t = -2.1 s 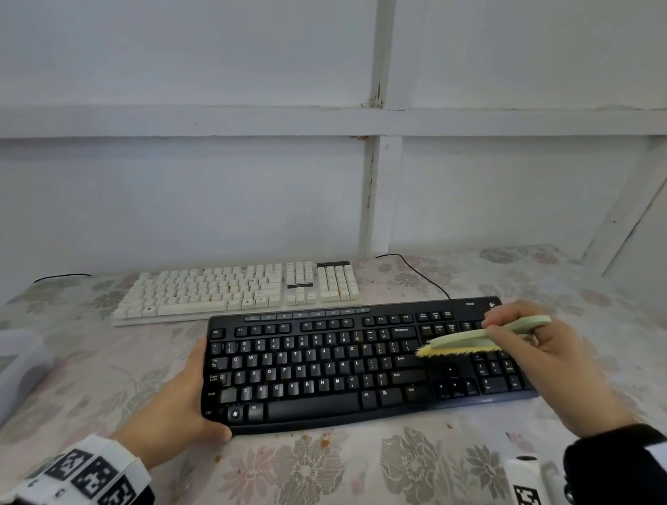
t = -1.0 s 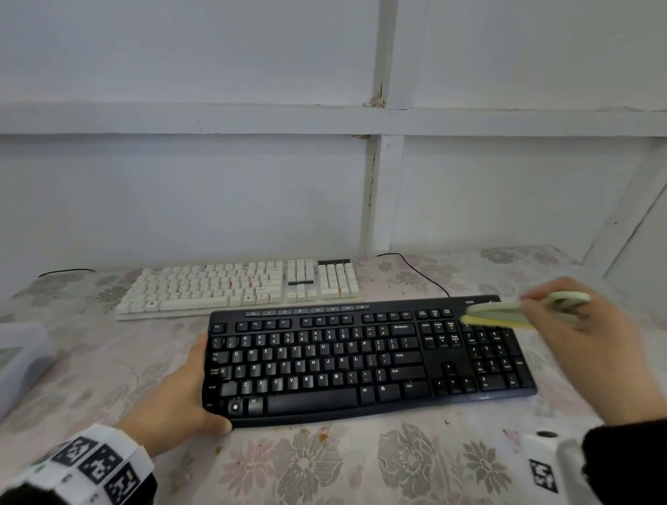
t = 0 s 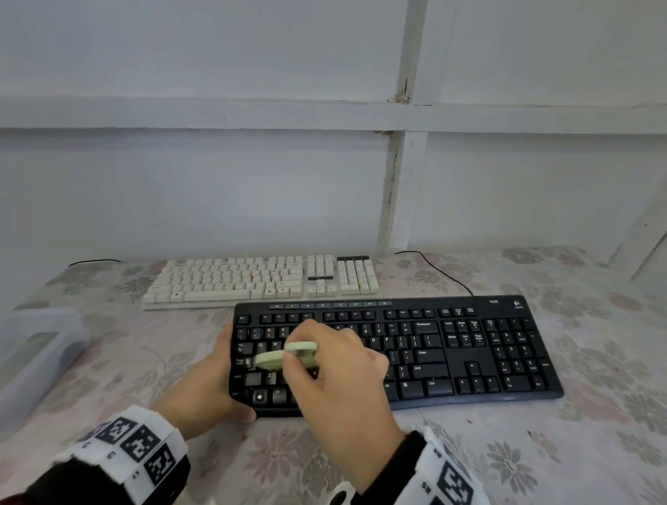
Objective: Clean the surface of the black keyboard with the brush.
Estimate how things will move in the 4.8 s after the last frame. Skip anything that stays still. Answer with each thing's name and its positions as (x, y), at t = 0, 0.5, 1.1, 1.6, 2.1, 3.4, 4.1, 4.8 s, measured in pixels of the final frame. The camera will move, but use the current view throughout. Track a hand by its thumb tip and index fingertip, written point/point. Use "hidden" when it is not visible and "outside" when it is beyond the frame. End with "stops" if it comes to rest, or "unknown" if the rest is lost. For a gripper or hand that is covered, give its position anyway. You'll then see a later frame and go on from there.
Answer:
green hand brush with yellow bristles: (283, 358) (290, 364) (365, 361) (397, 354) (429, 347) (532, 348) (544, 328) (263, 384)
right hand: (286, 343)/(285, 346) (293, 352)/(288, 354) (374, 351)/(368, 358) (399, 347)/(393, 354) (445, 338)/(443, 346) (550, 337)/(550, 340) (553, 319)/(551, 320) (258, 379)/(263, 371)

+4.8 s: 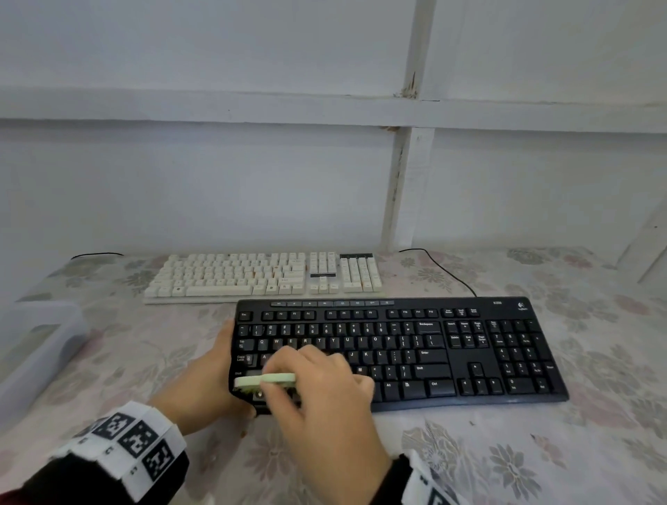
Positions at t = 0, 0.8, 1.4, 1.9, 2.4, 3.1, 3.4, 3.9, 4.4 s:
green hand brush with yellow bristles: (264, 382) (321, 374) (391, 373) (443, 368) (491, 356) (538, 364) (552, 364) (375, 364) (320, 406)
right hand: (258, 376)/(264, 369) (322, 369)/(319, 366) (404, 367)/(400, 371) (457, 359)/(452, 367) (505, 349)/(504, 354) (562, 354)/(561, 356) (577, 359)/(577, 361) (376, 368)/(370, 350) (336, 421)/(318, 397)

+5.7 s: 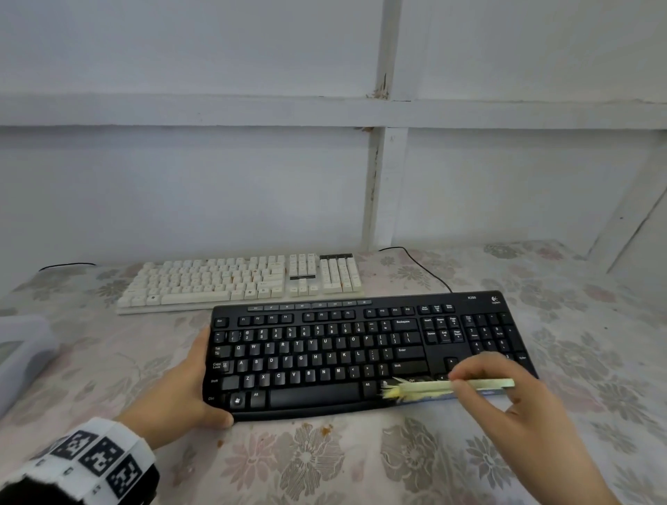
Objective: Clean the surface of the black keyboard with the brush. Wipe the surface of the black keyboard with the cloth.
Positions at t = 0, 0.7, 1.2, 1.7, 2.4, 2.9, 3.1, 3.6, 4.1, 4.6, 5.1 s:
green hand brush with yellow bristles: (440, 388) (492, 383) (562, 370) (596, 372) (522, 353) (494, 347) (463, 356) (245, 329) (63, 349) (25, 381) (45, 384)
black keyboard: (368, 354) (362, 357) (362, 357) (361, 357) (353, 359) (347, 358) (354, 358) (379, 340) stops
left hand: (230, 420)/(230, 321) (230, 421)/(228, 320) (231, 422)/(229, 320) (231, 423)/(235, 324) (225, 421)/(243, 352) (232, 413)/(232, 353) (233, 406)/(235, 340) outside/(57, 345) outside outside outside
right hand: (451, 390)/(447, 384) (514, 385)/(509, 378) (582, 365)/(583, 359) (620, 368)/(619, 369) (607, 364)/(546, 336) (600, 362)/(510, 319) (508, 344)/(467, 319) (208, 262)/(210, 270) outside outside (17, 328)/outside

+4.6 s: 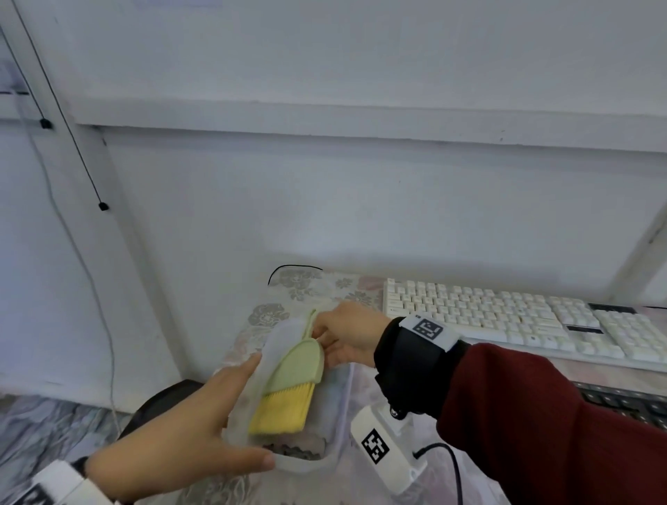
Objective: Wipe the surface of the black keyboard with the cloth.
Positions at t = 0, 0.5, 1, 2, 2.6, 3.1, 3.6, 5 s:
green hand brush with yellow bristles: (292, 380) (304, 387) (304, 387) (304, 395) (302, 393) (325, 383) stops
black keyboard: (627, 404) (627, 404) (627, 404) (627, 404) (627, 404) (627, 404) (627, 404) (665, 454)
grey cloth: (321, 411) (321, 411) (321, 411) (335, 351) (339, 340) (371, 301) (462, 329) outside
left hand: (284, 464)/(274, 340) (298, 426)/(285, 331) (306, 413)/(303, 336) (315, 399)/(318, 338) (315, 392)/(317, 331) (371, 334)/(343, 288) (455, 316)/(432, 263) outside/(561, 382)
right hand: (315, 331)/(312, 339) (334, 337)/(340, 345) (311, 330)/(317, 343) (343, 324)/(330, 327) (359, 309)/(339, 308) (398, 261)/(377, 258) (481, 274)/(461, 267) (613, 357)/(579, 341)

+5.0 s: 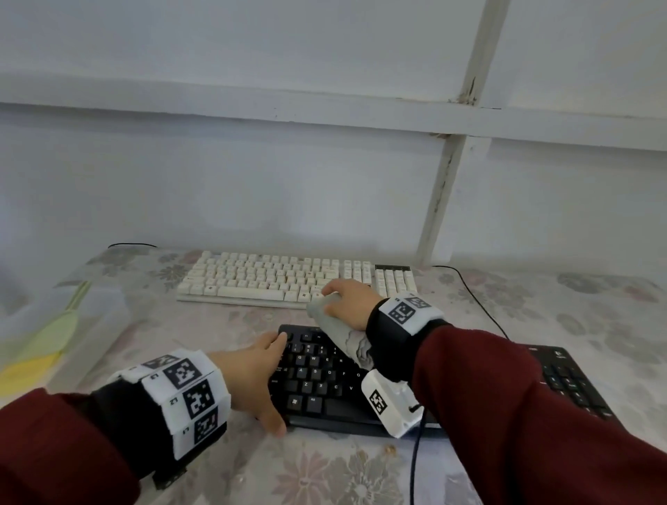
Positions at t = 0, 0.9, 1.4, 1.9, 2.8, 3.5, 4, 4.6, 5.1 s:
grey cloth: (340, 329) (328, 345) (430, 346) (507, 348) (344, 337) (498, 344) (557, 354) (359, 335) (340, 346)
left hand: (291, 431)/(293, 327) (293, 425)/(299, 336) (294, 426)/(299, 342) (295, 425)/(298, 337) (293, 427)/(302, 341) (293, 424)/(296, 328) (293, 426)/(298, 330) (294, 427)/(299, 333) (289, 417)/(300, 337)
right hand: (333, 303)/(323, 294) (315, 325)/(318, 318) (408, 327)/(404, 329) (500, 338)/(486, 337) (336, 317)/(325, 315) (493, 333)/(474, 336) (544, 335)/(533, 339) (331, 307)/(327, 309) (344, 331)/(329, 325)

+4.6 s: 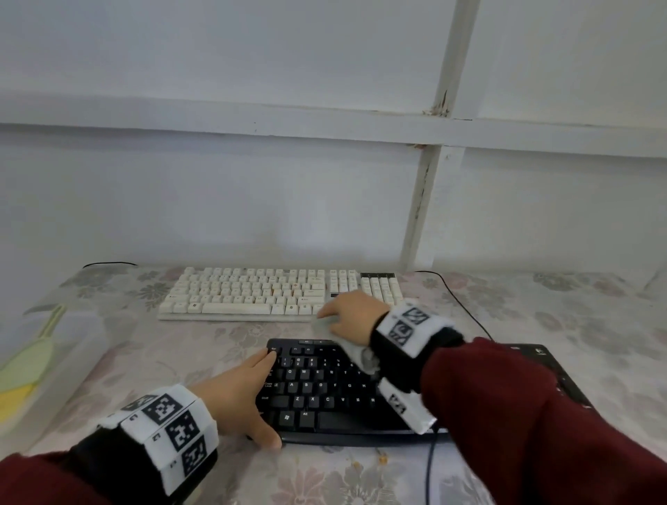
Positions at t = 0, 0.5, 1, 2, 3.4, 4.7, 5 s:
grey cloth: (348, 345) (331, 357) (435, 363) (391, 363) (466, 361) (559, 366) (405, 350)
left hand: (287, 443)/(288, 347) (281, 433)/(289, 350) (280, 444)/(291, 357) (280, 440)/(288, 356) (277, 441)/(294, 360) (277, 456)/(282, 351) (272, 443)/(291, 370)
right hand: (319, 318)/(315, 320) (332, 342)/(318, 336) (419, 337)/(429, 351) (366, 334)/(379, 351) (443, 339)/(441, 342) (537, 349)/(528, 346) (376, 327)/(371, 324)

